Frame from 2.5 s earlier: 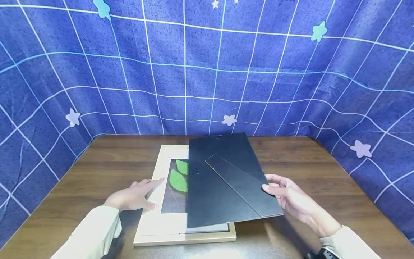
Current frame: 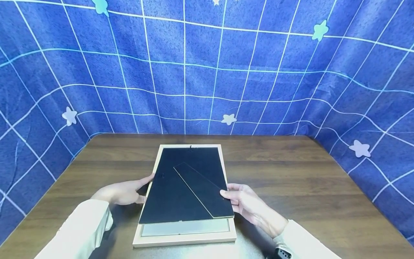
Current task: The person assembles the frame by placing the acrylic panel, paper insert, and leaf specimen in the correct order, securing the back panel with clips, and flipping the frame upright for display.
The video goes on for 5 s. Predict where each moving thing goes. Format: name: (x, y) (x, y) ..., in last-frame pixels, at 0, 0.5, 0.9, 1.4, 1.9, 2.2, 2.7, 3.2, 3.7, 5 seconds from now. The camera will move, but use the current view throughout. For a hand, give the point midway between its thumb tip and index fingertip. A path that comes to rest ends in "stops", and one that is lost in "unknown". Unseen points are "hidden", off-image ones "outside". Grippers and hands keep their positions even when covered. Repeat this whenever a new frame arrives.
left hand: (147, 186) (149, 178) (150, 182) (153, 177) (155, 179) (155, 180) (156, 182) (156, 185) unknown
right hand: (218, 189) (218, 192) (217, 185) (213, 188) stops

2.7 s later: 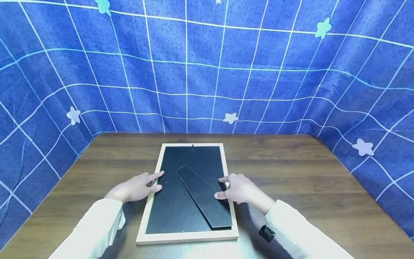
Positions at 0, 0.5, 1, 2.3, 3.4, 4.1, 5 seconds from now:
black back panel with stand: (191, 185) (191, 186) (191, 185) (197, 185) (210, 179) stops
light wooden picture frame: (191, 188) (190, 188) (191, 188) (196, 187) (210, 181) stops

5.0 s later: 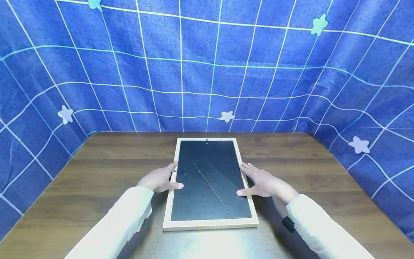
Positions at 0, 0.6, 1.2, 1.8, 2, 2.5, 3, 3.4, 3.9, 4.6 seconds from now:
right hand: (234, 178) (233, 179) (234, 179) (231, 180) (224, 186) (211, 207) (207, 217) stops

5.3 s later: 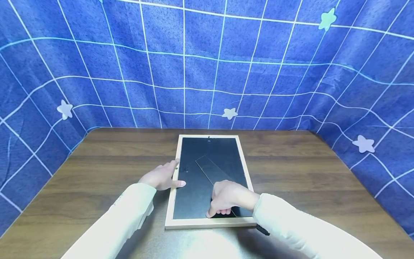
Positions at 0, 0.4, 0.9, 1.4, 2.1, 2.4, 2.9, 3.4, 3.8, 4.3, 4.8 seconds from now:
right hand: (209, 215) (210, 215) (206, 202) (200, 191) (178, 201) (176, 198) (176, 201) (176, 202) (176, 201) (178, 193) (176, 195)

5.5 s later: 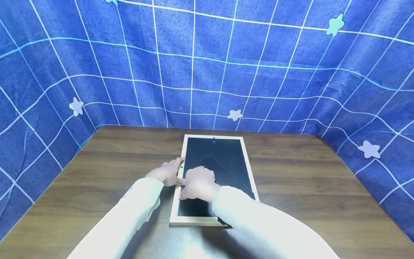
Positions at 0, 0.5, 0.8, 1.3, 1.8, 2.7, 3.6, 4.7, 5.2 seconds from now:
right hand: (182, 192) (182, 187) (181, 187) (182, 186) (191, 169) (214, 159) (208, 145) stops

